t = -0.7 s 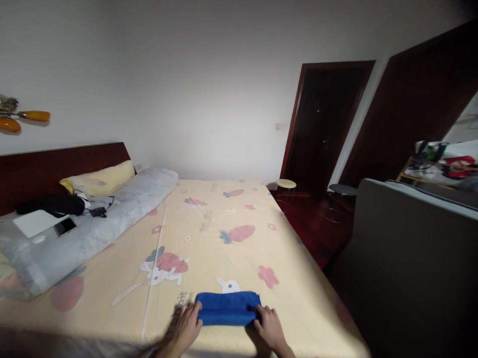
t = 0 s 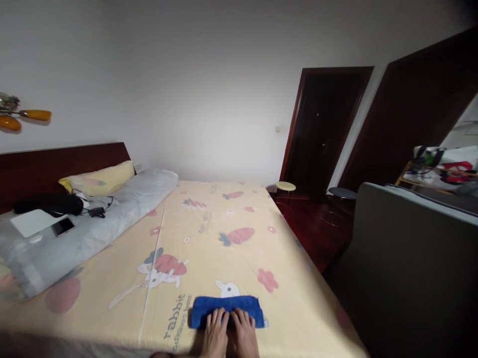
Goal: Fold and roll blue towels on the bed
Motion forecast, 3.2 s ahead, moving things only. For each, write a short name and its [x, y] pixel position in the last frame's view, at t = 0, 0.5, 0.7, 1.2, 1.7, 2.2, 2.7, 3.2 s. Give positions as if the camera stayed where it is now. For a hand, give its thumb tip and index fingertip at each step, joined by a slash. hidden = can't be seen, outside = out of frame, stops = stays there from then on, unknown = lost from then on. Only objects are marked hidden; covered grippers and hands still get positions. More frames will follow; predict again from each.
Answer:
left hand: [220, 333]/[228, 313] [192, 327]/[202, 309] [192, 325]/[203, 308] [194, 312]/[198, 304] [216, 317]/[226, 301] [209, 320]/[220, 300] [217, 324]/[219, 298] [216, 323]/[220, 297]
right hand: [236, 333]/[229, 313] [262, 329]/[253, 312] [263, 323]/[254, 312] [259, 308]/[252, 301] [230, 313]/[223, 299] [235, 317]/[227, 297] [229, 319]/[229, 296] [230, 318]/[229, 296]

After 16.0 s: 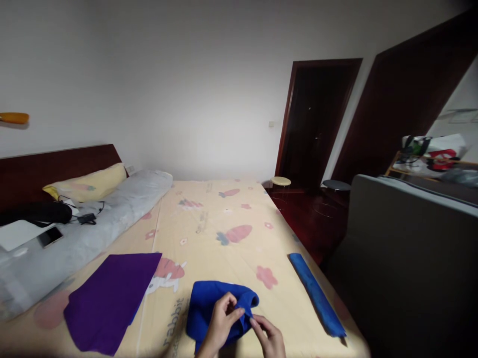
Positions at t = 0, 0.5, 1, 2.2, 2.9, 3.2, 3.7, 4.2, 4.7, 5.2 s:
large blue towel: [217, 310] [235, 323] [237, 310] [231, 292] [228, 257] [227, 290] [226, 294] [227, 297] [224, 296] [228, 299]
left hand: [244, 307]/[234, 312] [233, 320]/[233, 305] [192, 286]/[195, 282] [152, 251]/[148, 252] [151, 275]/[150, 271] [149, 309]/[148, 308] [141, 326]/[142, 321] [138, 329]/[141, 326] [138, 331]/[141, 324] [228, 319]/[230, 299]
right hand: [252, 320]/[248, 321] [255, 302]/[253, 312] [287, 299]/[275, 290] [303, 254]/[305, 256] [298, 271]/[296, 270] [304, 319]/[298, 314] [317, 339]/[307, 328] [323, 342]/[313, 328] [314, 342]/[306, 328] [232, 317]/[229, 299]

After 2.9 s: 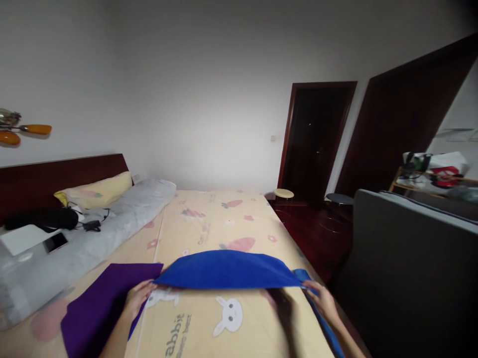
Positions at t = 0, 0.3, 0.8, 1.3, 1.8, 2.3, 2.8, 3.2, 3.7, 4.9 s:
large blue towel: [230, 271] [228, 308] [227, 312] [228, 316] [225, 315] [229, 317] stops
left hand: [153, 286]/[152, 281] [147, 324]/[146, 323] [138, 343]/[140, 337] [135, 346]/[138, 343] [134, 348]/[138, 340] [230, 340]/[232, 317] [158, 347]/[156, 327] [225, 322]/[228, 303] [163, 319]/[165, 301] [179, 279]/[174, 272]
right hand: [304, 288]/[302, 287] [312, 343]/[305, 338] outside/[315, 355] outside/[322, 356] outside/[314, 355] [234, 337]/[232, 317] [298, 354]/[300, 335] [229, 328]/[227, 309] [278, 326]/[280, 308] [281, 290]/[283, 284]

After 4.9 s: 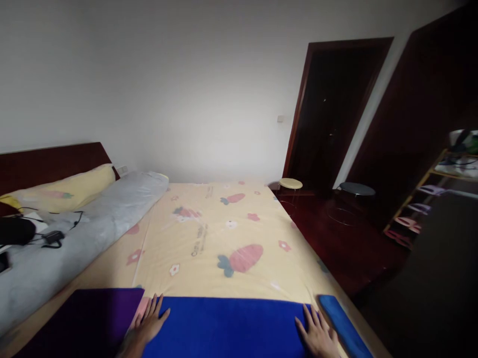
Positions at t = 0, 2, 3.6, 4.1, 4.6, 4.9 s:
large blue towel: [232, 334] [232, 334] [232, 334] [228, 322] [242, 337] [227, 312]
left hand: [165, 308]/[159, 295] outside/[190, 347] [227, 303]/[230, 294] [227, 303]/[230, 294] [202, 278]/[203, 281] [156, 305]/[160, 296]
right hand: [299, 318]/[299, 306] outside/[255, 355] unknown

